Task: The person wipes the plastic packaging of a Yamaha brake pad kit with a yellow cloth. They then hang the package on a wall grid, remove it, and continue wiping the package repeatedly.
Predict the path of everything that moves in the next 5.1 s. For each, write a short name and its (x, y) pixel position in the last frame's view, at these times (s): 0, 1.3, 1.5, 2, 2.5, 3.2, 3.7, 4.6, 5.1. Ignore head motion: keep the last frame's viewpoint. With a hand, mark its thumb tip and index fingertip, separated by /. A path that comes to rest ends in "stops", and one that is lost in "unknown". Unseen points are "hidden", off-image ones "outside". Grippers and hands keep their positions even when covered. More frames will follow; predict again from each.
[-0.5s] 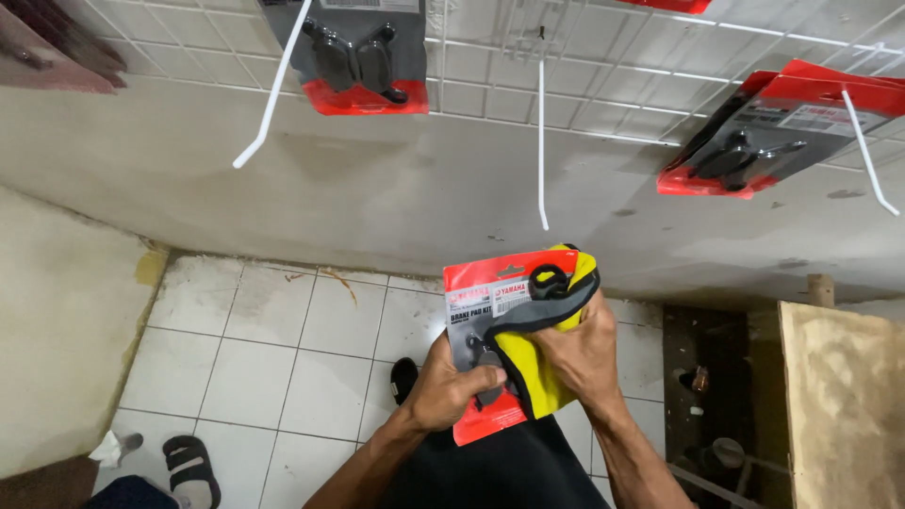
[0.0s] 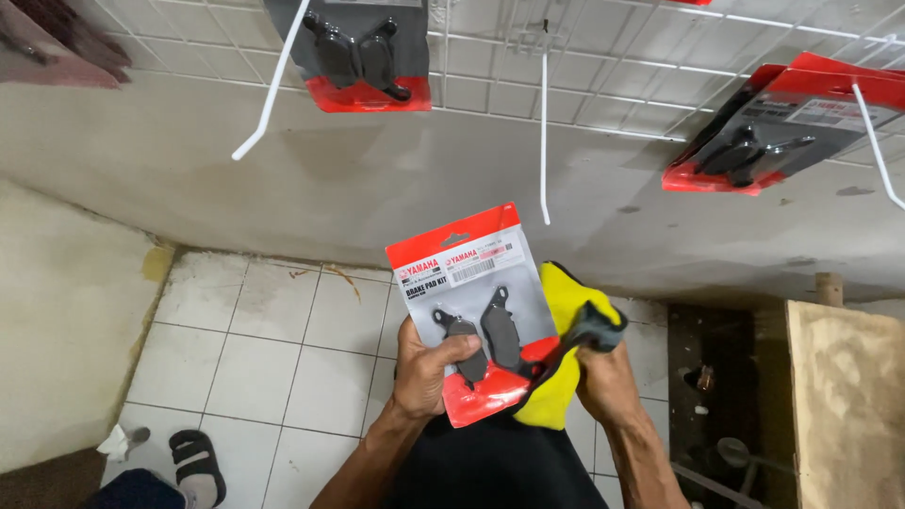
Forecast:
Yamaha brake pad package: (475, 314) (510, 330) (510, 333) (483, 324) (503, 332) (484, 319) (504, 339) (469, 316) (510, 370)
yellow and grey cloth: (573, 336) (559, 318) (558, 318) (543, 348) (563, 335) (542, 328) (553, 316) (545, 355) (588, 317)
left hand: (468, 347)/(466, 318) (512, 375)/(514, 372) (510, 378)/(514, 363) (487, 363)/(492, 337) (501, 375)/(498, 368) (485, 346)/(489, 323) (510, 378)/(513, 357) (473, 358)/(467, 331) (494, 405)/(503, 369)
right hand: (578, 359)/(570, 328) (542, 321)/(555, 295) (530, 333)/(559, 290) (524, 361)/(536, 334) (549, 322)/(553, 310) (504, 351)/(526, 316) (514, 333)/(539, 300) (526, 351)/(537, 359) (573, 320)/(579, 303)

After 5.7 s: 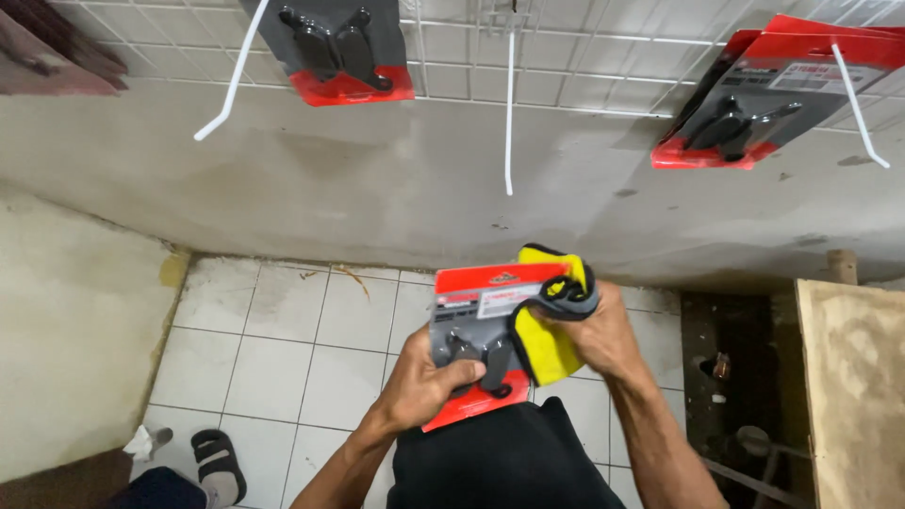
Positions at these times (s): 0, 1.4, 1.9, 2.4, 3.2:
Yamaha brake pad package: (489, 339) (513, 355) (520, 361) (489, 324) (450, 271)
yellow and grey cloth: (553, 310) (573, 287) (559, 288) (553, 303) (513, 366)
left hand: (473, 373)/(477, 347) (503, 379)/(517, 344) (505, 385)/(523, 361) (480, 353)/(479, 308) (464, 299)/(444, 258)
right hand: (537, 318)/(541, 301) (533, 320)/(564, 273) (528, 306)/(541, 294) (528, 326)/(523, 320) (510, 343)/(504, 333)

